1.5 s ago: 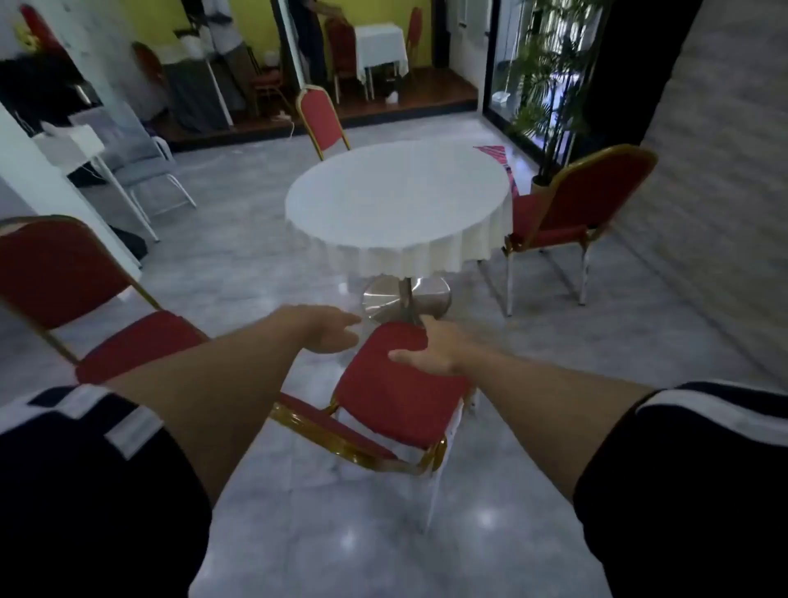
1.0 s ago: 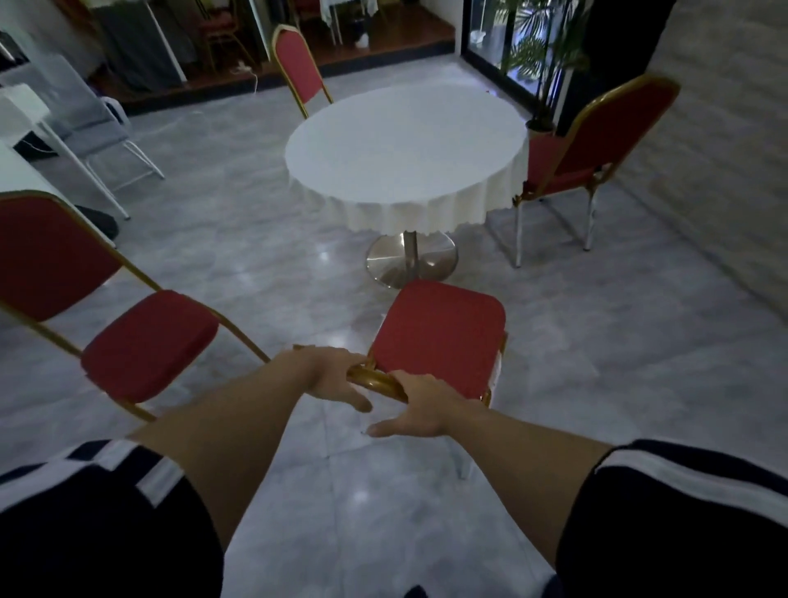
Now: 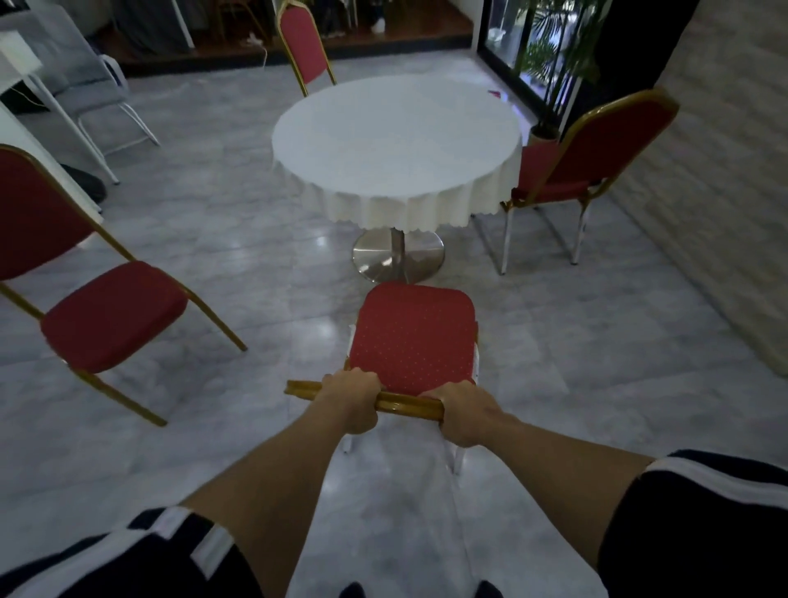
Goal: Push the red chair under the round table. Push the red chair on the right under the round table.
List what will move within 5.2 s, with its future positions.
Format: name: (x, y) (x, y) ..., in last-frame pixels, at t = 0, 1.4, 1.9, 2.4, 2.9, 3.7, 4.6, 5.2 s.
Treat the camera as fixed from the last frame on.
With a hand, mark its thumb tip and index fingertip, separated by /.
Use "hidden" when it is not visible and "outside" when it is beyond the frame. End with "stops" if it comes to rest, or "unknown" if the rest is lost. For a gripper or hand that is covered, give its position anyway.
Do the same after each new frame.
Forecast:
red chair with gold frame and white legs: (409, 358) (432, 287) (422, 259) (421, 258) (452, 264) stops
left hand: (365, 404)/(375, 401) (430, 299)/(441, 304) (415, 240)/(428, 238) (419, 231)/(429, 229) (502, 178)/(482, 162) (693, 109)/(666, 86) (656, 97)/(630, 79) (631, 111)/(625, 117)
right hand: (444, 418)/(412, 407) (487, 293)/(473, 297) (467, 232)/(456, 236) (470, 222)/(455, 224) (535, 185)/(541, 173) (734, 108)/(748, 85) (691, 82)/(684, 66) (652, 115)/(633, 110)

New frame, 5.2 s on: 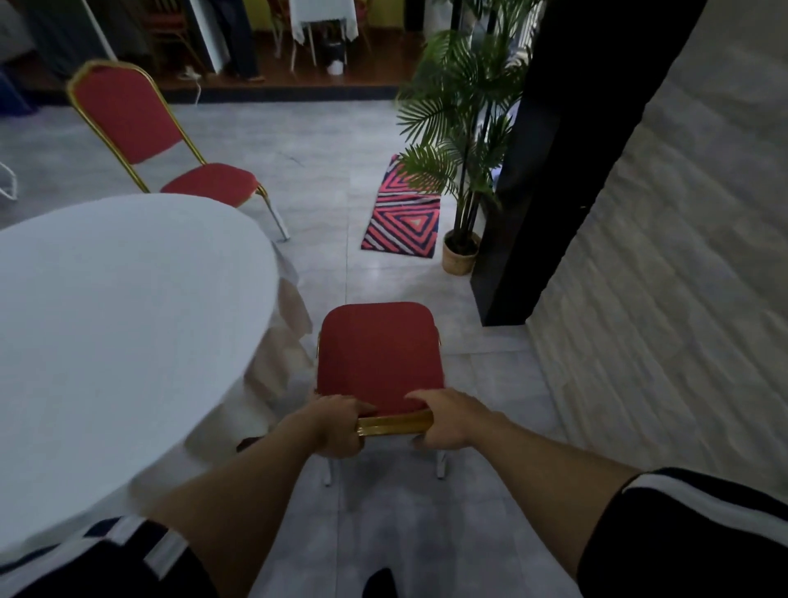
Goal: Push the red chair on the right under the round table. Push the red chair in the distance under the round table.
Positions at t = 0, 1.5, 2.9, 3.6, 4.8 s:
red chair with gold frame and white legs: (382, 376) (389, 418) (369, 371) (340, 351) (292, 398)
left hand: (361, 439)/(379, 417) (533, 420)/(514, 409) (482, 332)/(474, 326) (426, 285)/(419, 280) (312, 130)/(274, 133)
right hand: (414, 444)/(407, 395) (533, 368)/(506, 387) (474, 300)/(465, 318) (416, 262)/(404, 278) (321, 111)/(299, 104)

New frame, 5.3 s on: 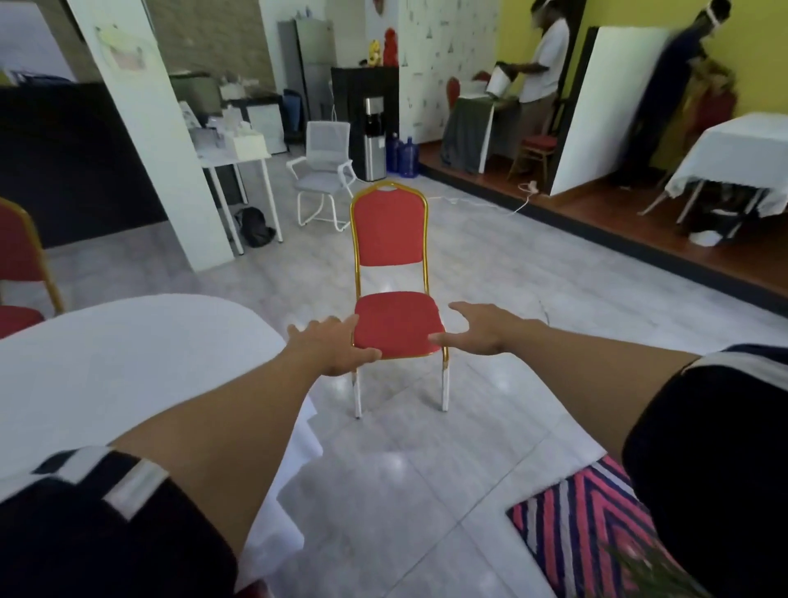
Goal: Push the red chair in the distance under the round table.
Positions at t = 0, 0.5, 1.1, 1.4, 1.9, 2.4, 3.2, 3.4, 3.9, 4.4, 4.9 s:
red chair with gold frame and white legs: (395, 296) (395, 296) (395, 296) (395, 296) (395, 296) (395, 296) (389, 300) (392, 302) (388, 308) (374, 314) (362, 318)
left hand: (382, 350)/(356, 317) (448, 251)/(415, 235) (452, 188)/(429, 176) (447, 180)/(422, 172) (438, 169)/(413, 168) (396, 167)/(371, 171) (407, 176)/(401, 196) (408, 179)/(402, 198) (413, 198)/(401, 205) (426, 208)/(409, 212) (421, 213)/(407, 221)
right hand: (427, 335)/(449, 300) (476, 253)/(484, 234) (478, 195)/(484, 184) (472, 181)/(473, 168) (462, 167)/(452, 156) (408, 166)/(389, 158) (391, 182)/(392, 191) (395, 186)/(397, 193) (394, 192)/(391, 199) (410, 199)/(399, 208) (409, 202)/(403, 209)

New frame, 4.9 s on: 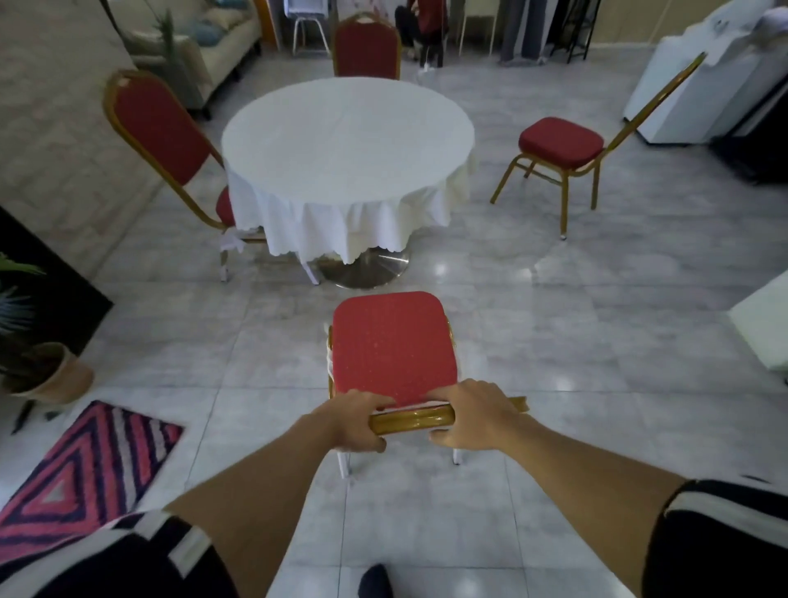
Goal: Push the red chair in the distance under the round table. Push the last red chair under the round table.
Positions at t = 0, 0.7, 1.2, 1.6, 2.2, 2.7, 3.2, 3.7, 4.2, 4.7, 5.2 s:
red chair with gold frame and white legs: (394, 367) (387, 322) (385, 281) (379, 274) (400, 271) stops
left hand: (382, 444)/(397, 410) (368, 340)/(384, 341) (371, 256)/(388, 258) (370, 233)/(384, 231) (430, 163)/(418, 164) (571, 97)/(556, 80) (644, 78)/(630, 62) (690, 58)/(673, 48) (723, 53)/(701, 46) (711, 61)/(685, 56) (686, 80)/(675, 79)
right hand: (427, 429)/(419, 405) (406, 331)/(407, 333) (409, 248)/(416, 249) (402, 220)/(400, 225) (435, 166)/(446, 169) (592, 98)/(602, 94) (668, 79)/(683, 67) (711, 60)/(726, 46) (736, 51)/(742, 38) (718, 52)/(712, 32) (704, 55)/(678, 61)

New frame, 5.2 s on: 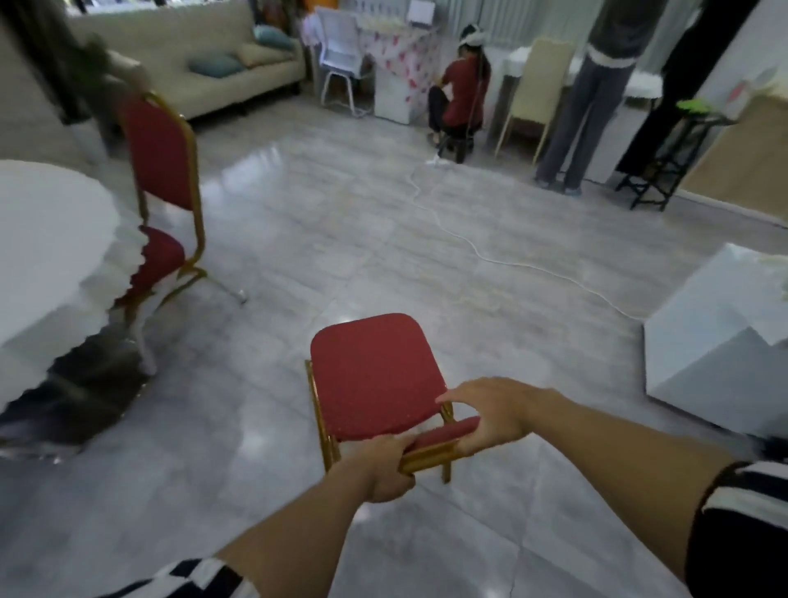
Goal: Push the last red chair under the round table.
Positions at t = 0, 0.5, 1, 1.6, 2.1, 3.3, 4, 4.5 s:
red chair with gold frame and gold legs: (384, 395) (372, 404) (271, 452) (201, 467) (147, 427) (132, 391) (127, 382) (127, 382)
left hand: (411, 477)/(422, 442) (407, 489)/(419, 469) (317, 560)/(327, 508) (200, 578)/(223, 526) (96, 490)/(122, 449) (75, 395)/(94, 379) (21, 251)/outside (47, 54)/outside
right hand: (452, 452)/(439, 406) (467, 453)/(434, 457) (361, 481)/(337, 505) (252, 479)/(228, 502) (155, 412)/(137, 433) (128, 337)/(119, 354) (50, 237)/(61, 218) (90, 56)/(105, 51)

